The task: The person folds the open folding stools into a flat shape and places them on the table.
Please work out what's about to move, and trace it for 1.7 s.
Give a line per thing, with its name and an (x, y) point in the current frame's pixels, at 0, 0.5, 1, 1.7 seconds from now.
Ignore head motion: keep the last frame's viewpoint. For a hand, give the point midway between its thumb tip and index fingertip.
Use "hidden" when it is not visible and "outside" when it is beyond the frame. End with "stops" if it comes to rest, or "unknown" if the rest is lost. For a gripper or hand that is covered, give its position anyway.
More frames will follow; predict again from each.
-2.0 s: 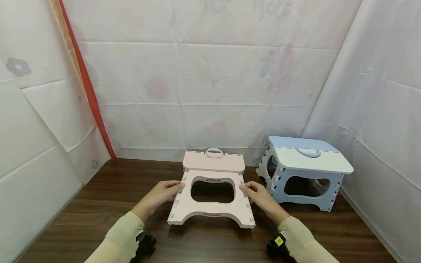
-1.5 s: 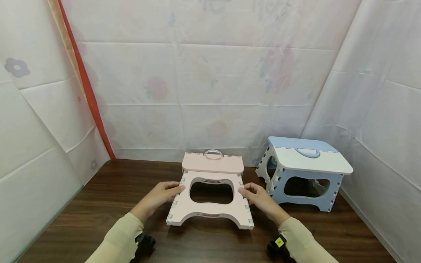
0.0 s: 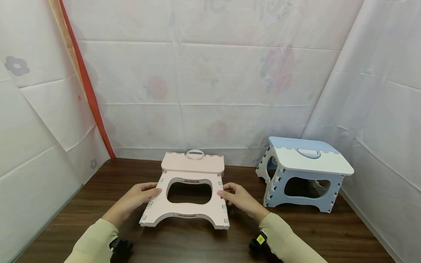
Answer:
pink folding stool: (191, 177) (180, 176) (170, 177) (162, 179)
left hand: (153, 188) (140, 188) (130, 189) (121, 190)
right hand: (214, 192) (202, 191) (193, 194) (184, 196)

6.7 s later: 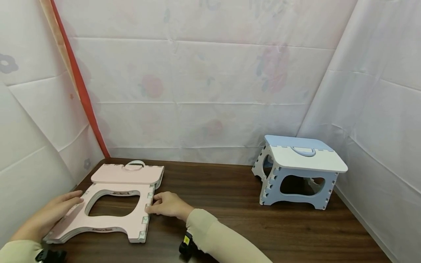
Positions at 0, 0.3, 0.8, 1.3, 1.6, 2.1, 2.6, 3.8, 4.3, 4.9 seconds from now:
right hand: (143, 205) (146, 203) (151, 204) (155, 205) (158, 204) (169, 203) (180, 201) (212, 196) (221, 198) (232, 197)

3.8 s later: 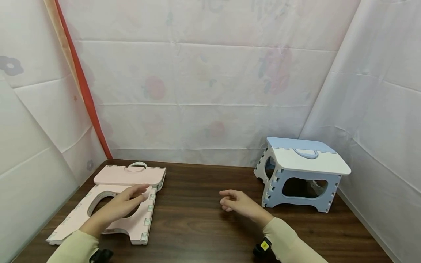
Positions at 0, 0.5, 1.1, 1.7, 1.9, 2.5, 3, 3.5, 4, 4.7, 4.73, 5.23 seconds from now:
left hand: (142, 192) (153, 194) (171, 191) (184, 190) (190, 189) (210, 186) (224, 181) (237, 179) (256, 177) (272, 171) (273, 170) unknown
right hand: (214, 198) (223, 200) (234, 199) (242, 198) (246, 196) (260, 189) (274, 182) (295, 177) (308, 176) (328, 172) (329, 171) unknown

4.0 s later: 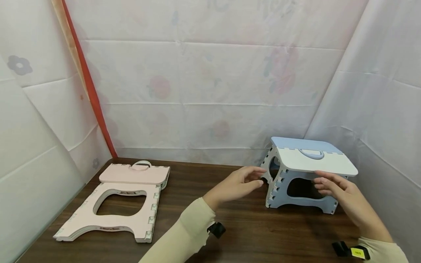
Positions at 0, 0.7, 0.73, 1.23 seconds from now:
left hand: (260, 177) (277, 171) (277, 170) unknown
right hand: (314, 177) (334, 173) (335, 172) unknown

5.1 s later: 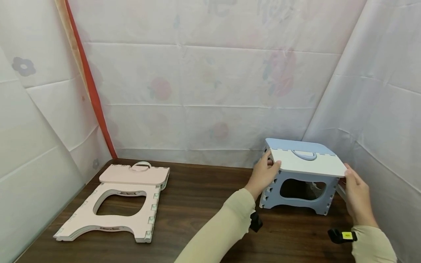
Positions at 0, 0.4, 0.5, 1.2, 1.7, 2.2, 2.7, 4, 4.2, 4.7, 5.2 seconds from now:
blue and white folding stool: (303, 173) (300, 174) (300, 174) (296, 173) (292, 173) (288, 172) (281, 172) (268, 171) (267, 171) (263, 171) (258, 171)
left hand: (271, 155) (269, 155) (268, 155) (264, 155) (258, 154) (254, 153) (247, 154) (233, 155) (232, 155) (228, 155) (222, 155)
right hand: (344, 168) (341, 168) (340, 168) (336, 167) (331, 166) (327, 166) (319, 165) (305, 164) (304, 164) (301, 164) (293, 164)

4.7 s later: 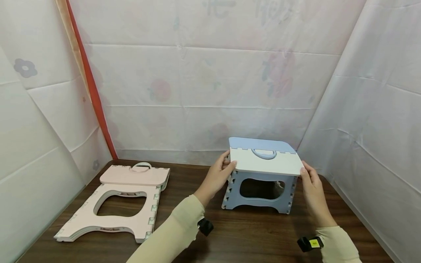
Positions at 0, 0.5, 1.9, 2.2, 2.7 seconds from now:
blue and white folding stool: (262, 172) (257, 172) (242, 172) (239, 172) hidden
left hand: (228, 155) (221, 155) (206, 156) (203, 156) unknown
right hand: (299, 165) (291, 165) (276, 164) (273, 164) unknown

